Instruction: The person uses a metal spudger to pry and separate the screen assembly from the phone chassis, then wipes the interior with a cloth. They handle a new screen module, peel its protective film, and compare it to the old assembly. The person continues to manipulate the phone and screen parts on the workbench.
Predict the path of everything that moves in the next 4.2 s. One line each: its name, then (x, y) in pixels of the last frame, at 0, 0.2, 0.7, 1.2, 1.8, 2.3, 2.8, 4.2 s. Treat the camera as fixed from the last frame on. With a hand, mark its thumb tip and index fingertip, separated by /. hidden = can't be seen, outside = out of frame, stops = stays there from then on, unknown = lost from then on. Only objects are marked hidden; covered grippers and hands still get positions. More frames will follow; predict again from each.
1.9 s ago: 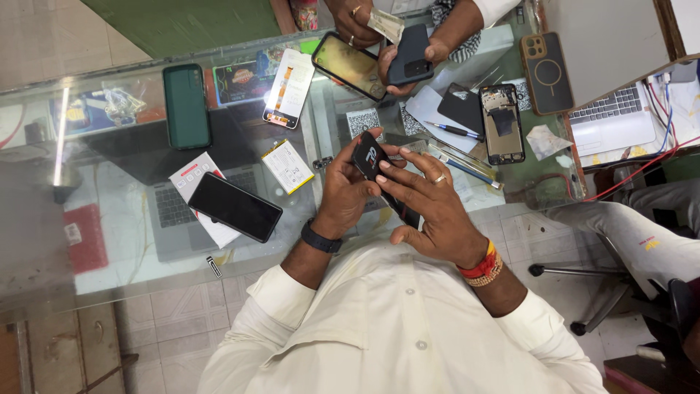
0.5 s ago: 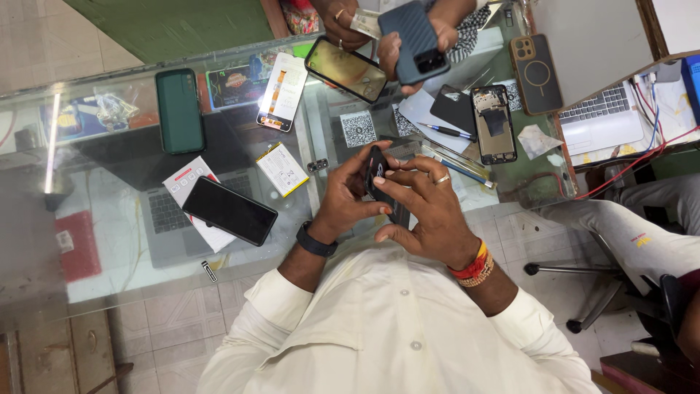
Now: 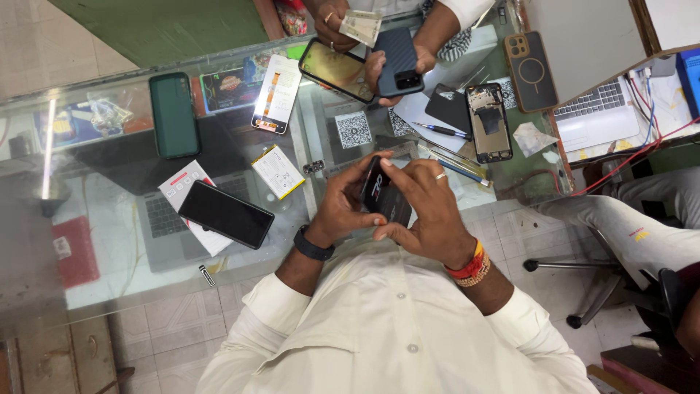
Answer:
screen module with black printed film and orange back: (385, 195) (382, 197) (383, 201) (391, 205) (321, 210) (295, 199) (252, 191) (259, 197)
left hand: (382, 222)/(384, 152) (379, 227)/(384, 156) (384, 232)/(386, 160) (397, 235)/(391, 161) (310, 228)/(287, 166) (284, 224)/(269, 151) (238, 217)/(210, 142) (250, 224)/(226, 153)
right hand: (369, 239)/(387, 160) (368, 246)/(388, 158) (374, 251)/(389, 171) (383, 253)/(393, 172) (667, 365)/outside outside (352, 220)/(346, 201) (371, 165)/(359, 147)

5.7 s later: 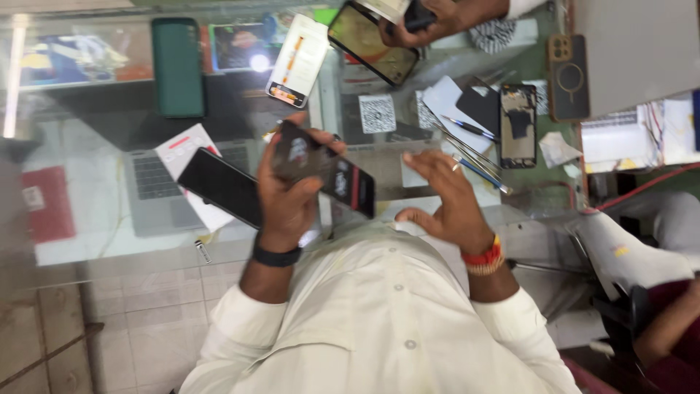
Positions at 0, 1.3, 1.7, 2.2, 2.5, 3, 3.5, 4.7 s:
screen module with black printed film and orange back: (325, 170) hidden hidden hidden hidden hidden hidden (354, 184)
open phone chassis with orange flex cable: hidden (346, 186) (362, 188) (357, 179) (356, 163) (356, 167) (361, 174) (397, 166)
left hand: (317, 182)/(299, 116) (286, 154)/(366, 145) (321, 144)/(373, 142) (314, 138)/(373, 136) (304, 129)/(377, 120) (305, 147)/(368, 123) (299, 155)/(371, 128) (285, 163)/(381, 143)
right hand: (390, 221)/(402, 155) (420, 204)/(422, 203) (386, 191)/(382, 171) (382, 207)/(381, 207) (367, 241)/(376, 219) (358, 223)/(381, 182) (366, 218)/(399, 164) (393, 205)/(420, 162)

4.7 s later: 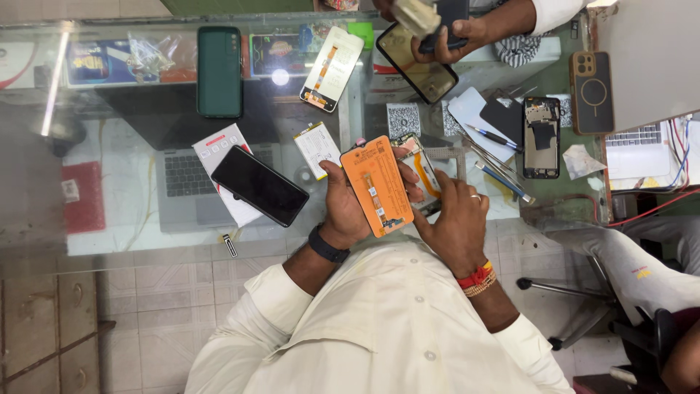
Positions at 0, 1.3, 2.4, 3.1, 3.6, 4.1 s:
screen module with black printed film and orange back: (377, 186) (356, 181) (351, 187) (310, 162) (326, 161) (330, 169)
left hand: (313, 162)/(405, 148) (293, 156)/(369, 135) (319, 208)/(380, 149) (261, 175)/(339, 128) (291, 139)/(354, 132) (291, 147)/(352, 142)
right hand: (412, 211)/(441, 169) (391, 225)/(380, 210) (391, 222)/(393, 202) (348, 216)/(332, 208) (359, 209)/(352, 201) (347, 220)/(350, 190)

